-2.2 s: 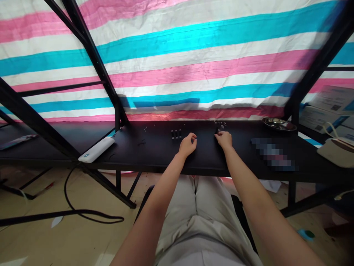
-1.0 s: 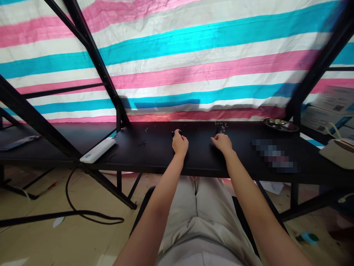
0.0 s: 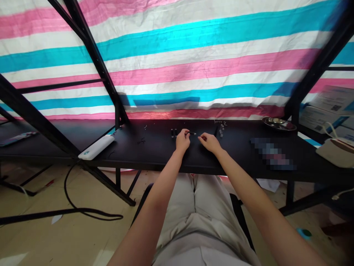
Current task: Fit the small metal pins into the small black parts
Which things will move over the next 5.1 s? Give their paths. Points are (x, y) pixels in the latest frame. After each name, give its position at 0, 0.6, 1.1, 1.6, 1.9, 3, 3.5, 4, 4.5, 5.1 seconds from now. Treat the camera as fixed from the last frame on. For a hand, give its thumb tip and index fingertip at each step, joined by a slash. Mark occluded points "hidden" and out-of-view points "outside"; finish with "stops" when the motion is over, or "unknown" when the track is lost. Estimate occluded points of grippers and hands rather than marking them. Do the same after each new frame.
small black stick-shaped part: (191, 134) (195, 134) (193, 133) (193, 134) (193, 134) (193, 135) (197, 135) (212, 134) (216, 132) hidden
small silvery pin: (195, 134) (199, 135) (197, 135) (197, 136) (197, 136) (197, 137) hidden hidden hidden (222, 135)
left hand: (188, 134)/(190, 132) (191, 133)/(193, 134) (188, 132)/(190, 136) (187, 132)/(190, 136) (188, 132)/(189, 136) (188, 132)/(189, 136) (196, 137)/(198, 136) (193, 136)/(195, 139) stops
right hand: (199, 138)/(200, 139) (200, 134)/(199, 139) (198, 135)/(196, 138) (197, 137)/(197, 138) (197, 138)/(197, 137) (197, 139)/(196, 138) (199, 138)/(198, 137) (210, 136)/(211, 137) (215, 136)/(215, 137) (220, 138)/(220, 138)

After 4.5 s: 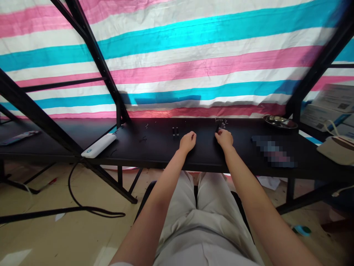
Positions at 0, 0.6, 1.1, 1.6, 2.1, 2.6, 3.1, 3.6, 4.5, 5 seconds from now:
small black stick-shaped part: (177, 131) (177, 131) hidden hidden hidden (191, 129) (196, 135) (195, 135) stops
small silvery pin: (178, 134) (178, 134) hidden hidden hidden (195, 128) (200, 136) stops
left hand: (195, 135)/(196, 138) (195, 136)/(196, 138) (179, 132)/(179, 127) (179, 135)/(176, 124) (182, 133)/(177, 125) (191, 130)/(188, 132) (197, 133)/(195, 134) (194, 132)/(194, 134) (191, 131)/(191, 133) (190, 131)/(191, 133)
right hand: (216, 134)/(216, 135) (221, 136)/(222, 136) (219, 137)/(225, 135) (214, 131)/(216, 132) (210, 134)/(211, 135) (206, 135)/(206, 134) (202, 137)/(201, 138) (202, 137)/(200, 137) stops

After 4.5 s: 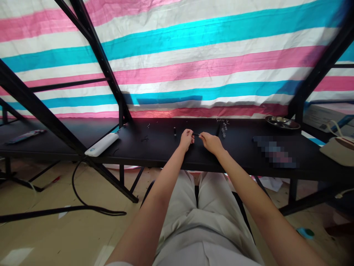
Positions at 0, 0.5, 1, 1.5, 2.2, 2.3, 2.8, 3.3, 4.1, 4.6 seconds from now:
small black stick-shaped part: (194, 134) (194, 135) (195, 136) (199, 134) (216, 132) (218, 131) (218, 131) hidden hidden hidden
small silvery pin: (199, 135) (199, 135) (201, 138) (201, 136) hidden hidden hidden (224, 135) (226, 133) hidden
left hand: (192, 131)/(192, 133) (192, 131)/(192, 133) (193, 132)/(193, 134) (198, 133)/(196, 135) (198, 135)/(198, 137) (198, 135)/(198, 137) (198, 135)/(198, 137) (198, 135)/(198, 137) (185, 131)/(173, 125) (182, 130)/(176, 126)
right hand: (201, 137)/(200, 137) (201, 138)/(200, 136) (203, 139)/(203, 140) (203, 138)/(202, 136) (214, 136)/(215, 137) (216, 135)/(217, 137) (217, 136)/(218, 137) (222, 137)/(225, 138) (219, 133)/(230, 132) (226, 126)/(231, 130)

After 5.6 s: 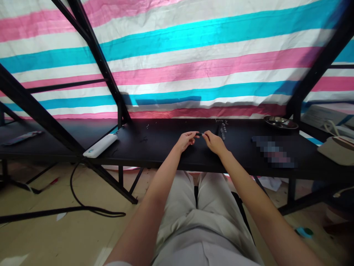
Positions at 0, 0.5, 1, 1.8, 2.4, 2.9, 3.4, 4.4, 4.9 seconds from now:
small black stick-shaped part: (197, 134) (198, 134) (193, 134) (199, 138) (203, 137) (217, 134) stops
small silvery pin: (201, 134) (201, 136) (200, 137) hidden hidden hidden (222, 138) stops
left hand: (197, 133)/(199, 133) (197, 132)/(197, 133) (193, 130)/(191, 132) (200, 136)/(199, 137) (199, 135)/(198, 137) (199, 136)/(198, 138) (199, 136)/(197, 138) (200, 138)/(199, 139) (212, 143)/(216, 132)
right hand: (204, 136)/(203, 136) (202, 137)/(201, 134) (204, 140)/(204, 140) (201, 141)/(201, 141) (203, 140)/(205, 142) (216, 138)/(218, 140) (221, 140)/(221, 141) (223, 141)/(225, 142) (224, 142)/(224, 139)

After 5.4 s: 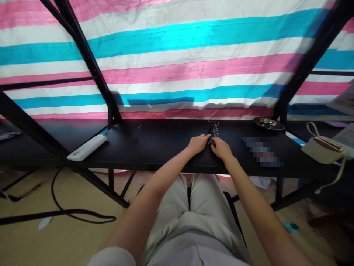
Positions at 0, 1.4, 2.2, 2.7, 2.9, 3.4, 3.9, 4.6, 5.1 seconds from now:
small black stick-shaped part: (209, 139) (187, 136) (187, 137) (187, 137) (187, 137) (188, 137) stops
small silvery pin: (212, 142) (199, 145) (205, 147) (206, 147) (203, 144) (196, 139) stops
left hand: (207, 142)/(211, 136) (186, 137)/(186, 136) stops
right hand: (213, 144)/(210, 140) (202, 145)/(197, 144) (211, 147)/(212, 146) (210, 146)/(207, 143) (208, 145)/(206, 144) (200, 141)/(200, 140) stops

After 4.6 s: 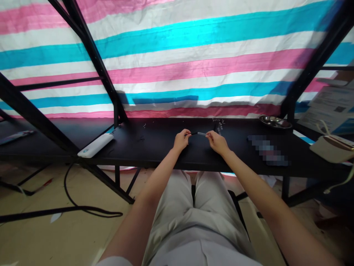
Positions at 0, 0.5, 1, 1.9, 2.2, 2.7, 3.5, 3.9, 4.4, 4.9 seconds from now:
small black stick-shaped part: (194, 134) (195, 134) (198, 137) (167, 129) stops
small silvery pin: (202, 134) (202, 136) (204, 138) (168, 134) (168, 133) hidden hidden hidden (168, 132) (168, 132)
left hand: (190, 135)/(191, 134) (191, 136)/(192, 134) (197, 138)/(196, 136) (168, 129)/(168, 128) (168, 131)/(169, 128) (170, 133)/(168, 131) (170, 136)/(166, 135) (186, 136)/(184, 137) (212, 139)/(214, 128) (212, 137)/(213, 133)
right hand: (207, 136)/(206, 136) (207, 138)/(205, 136) (205, 139)/(203, 139) (204, 140)/(201, 139) (204, 140)/(201, 139) (204, 140)/(201, 139) (205, 140)/(202, 138) (206, 141)/(203, 140) (230, 128)/(227, 125) (229, 128)/(226, 126)

